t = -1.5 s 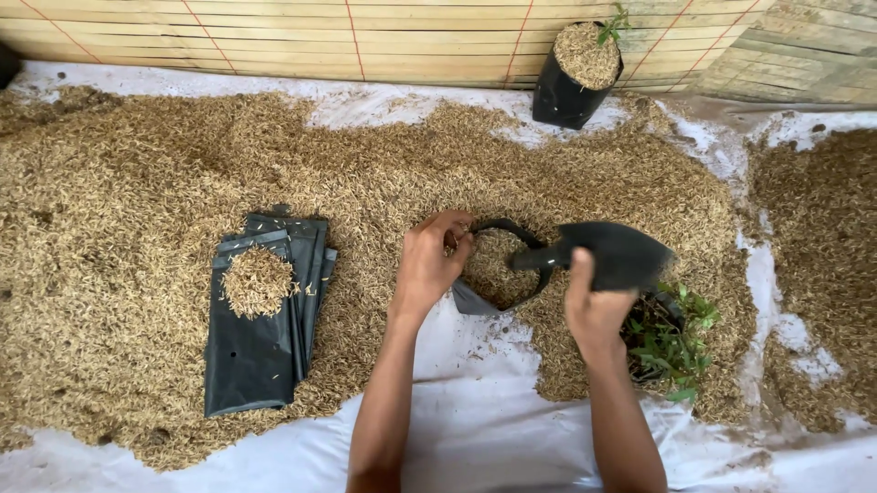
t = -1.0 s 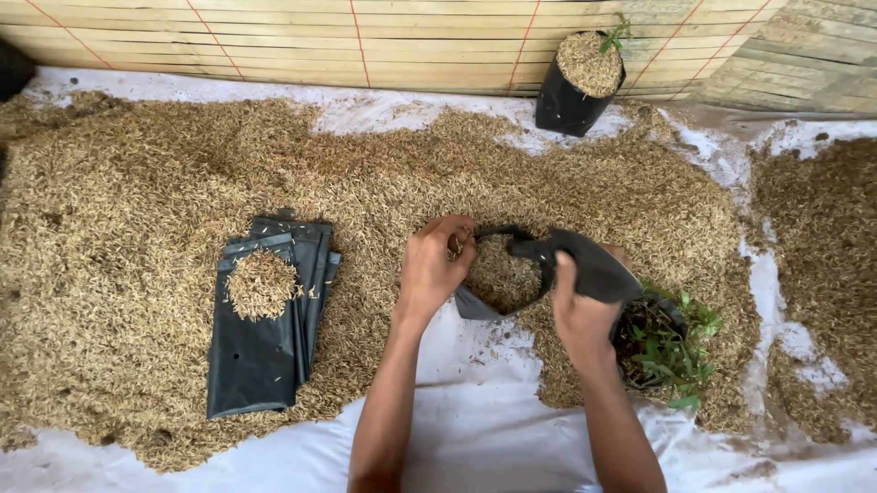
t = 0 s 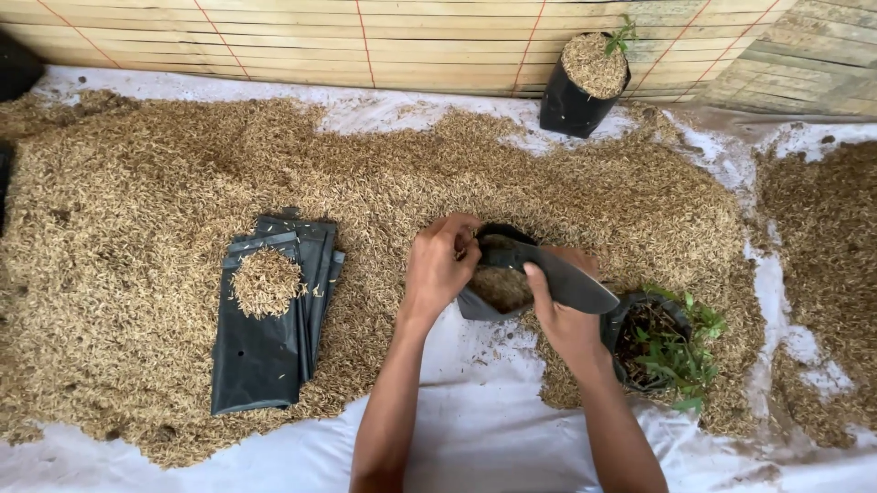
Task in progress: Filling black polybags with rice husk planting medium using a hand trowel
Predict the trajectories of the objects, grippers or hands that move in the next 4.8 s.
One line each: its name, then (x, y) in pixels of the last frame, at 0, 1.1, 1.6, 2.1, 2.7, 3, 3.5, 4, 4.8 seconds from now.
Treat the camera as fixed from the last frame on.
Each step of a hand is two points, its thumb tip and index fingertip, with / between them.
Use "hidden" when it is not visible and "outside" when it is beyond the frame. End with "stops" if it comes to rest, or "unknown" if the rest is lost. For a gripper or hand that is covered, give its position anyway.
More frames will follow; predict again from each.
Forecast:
black hand trowel: (555, 275) (557, 226) (619, 242) (611, 157) (554, 146) (578, 172) (571, 271) (556, 129) (518, 131)
left hand: (470, 248)/(477, 229) (474, 250)/(479, 231) (466, 247)/(482, 229) (476, 230)/(481, 224) (476, 227)/(480, 224) (453, 214)/(476, 223) (466, 222)/(498, 226) (472, 225)/(497, 225) (465, 220)/(490, 228)
right hand: (529, 256)/(533, 275) (521, 273)/(545, 236) (663, 283)/(684, 260) (670, 182)/(658, 178) (582, 168)/(584, 167) (617, 175)/(618, 177) (606, 260)/(622, 256) (595, 163)/(602, 151) (544, 123)/(564, 150)

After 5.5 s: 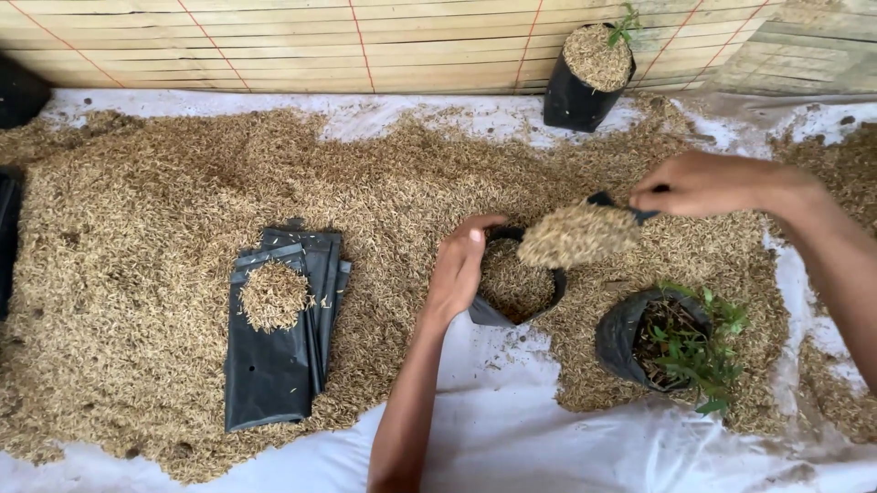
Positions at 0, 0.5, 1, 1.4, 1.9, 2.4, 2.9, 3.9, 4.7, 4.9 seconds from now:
black hand trowel: (598, 222) (634, 189) (531, 127) (457, 132) (560, 151) (582, 248) (634, 155) (568, 153) (621, 210) (655, 234)
left hand: (474, 233)/(506, 221) (483, 242)/(520, 238) (464, 229)/(508, 218) (466, 226)/(502, 210) (460, 248)/(498, 208) (478, 258)/(520, 228) (479, 251)/(516, 226) (435, 235)/(486, 193) (472, 240)/(513, 225) (486, 245)/(526, 223)
right hand: (635, 208)/(627, 206) (693, 175)/(709, 178) (571, 138)/(578, 145) (476, 136)/(492, 154) (595, 147)/(591, 153) (626, 235)/(617, 235) (684, 149)/(688, 128) (601, 154)/(607, 148) (660, 203)/(693, 183) (694, 275)/(717, 240)

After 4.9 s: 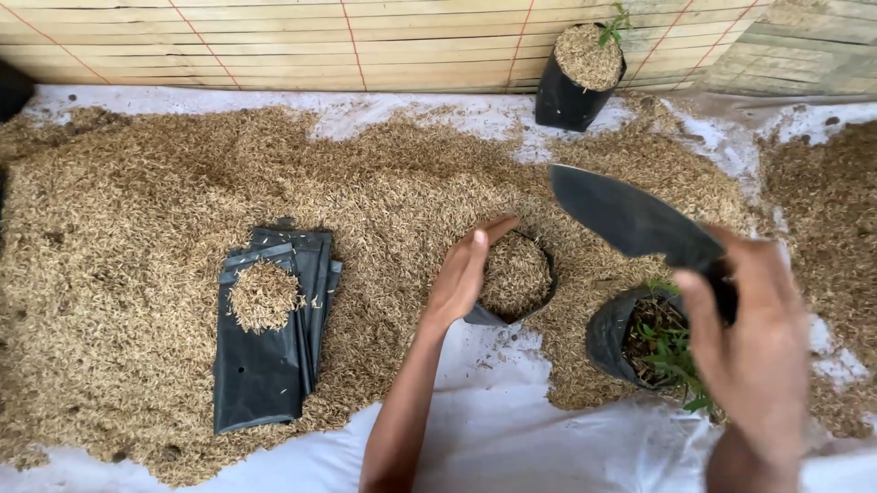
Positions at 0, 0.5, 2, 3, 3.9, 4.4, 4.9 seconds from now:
black hand trowel: (647, 226) (543, 224) (558, 238) (538, 275) (598, 192) (507, 145) (540, 136)
left hand: (481, 237)/(520, 217) (446, 213)/(493, 197) (435, 212)/(488, 204) (435, 224)/(478, 202) (458, 219)/(492, 225) (460, 214)/(503, 239) (471, 219)/(502, 219)
right hand: (685, 265)/(707, 231) (564, 274)/(578, 257) (589, 289)/(588, 272) (571, 309)/(566, 313) (656, 234)/(645, 225) (546, 163)/(535, 149) (573, 133)/(584, 134)

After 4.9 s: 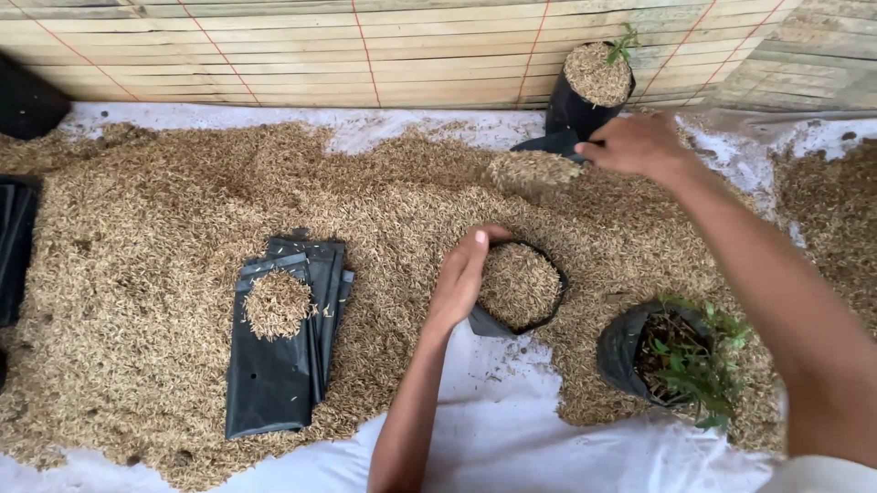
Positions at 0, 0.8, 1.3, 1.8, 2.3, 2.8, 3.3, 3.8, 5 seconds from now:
black hand trowel: (551, 153) (598, 222) (572, 170) (530, 157) (593, 223) (613, 262) (592, 249) (573, 278) (571, 289)
left hand: (481, 234)/(512, 235) (485, 240)/(520, 244) (478, 240)/(518, 228) (472, 240)/(491, 208) (475, 254)/(505, 224) (474, 255)/(511, 232) (459, 250)/(509, 230) stops
right hand: (583, 150)/(595, 151) (641, 210)/(646, 203) (598, 171)/(615, 172) (554, 156)/(576, 168) (625, 216)/(626, 208) (648, 251)/(662, 231) (633, 246)/(636, 224) (614, 269)/(610, 249) (608, 277)/(607, 265)

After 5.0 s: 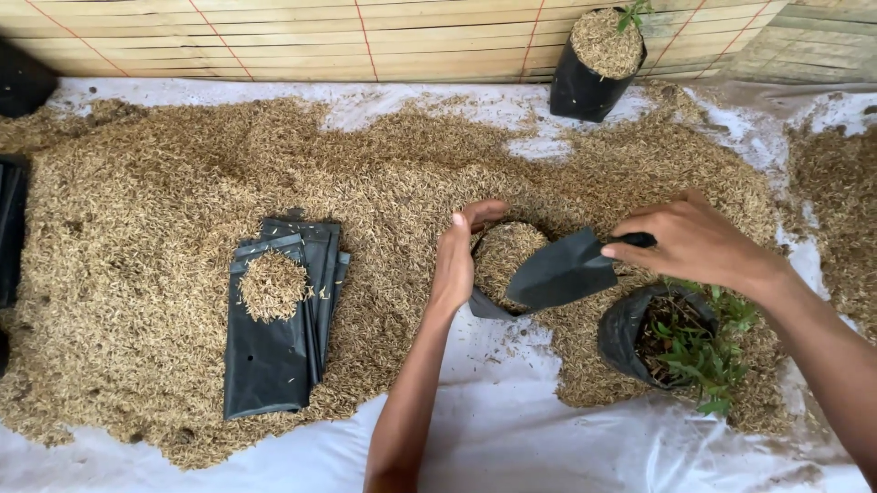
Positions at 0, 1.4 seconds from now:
black hand trowel: (571, 268) (550, 237)
right hand: (610, 256)/(609, 244) (598, 235)/(599, 228)

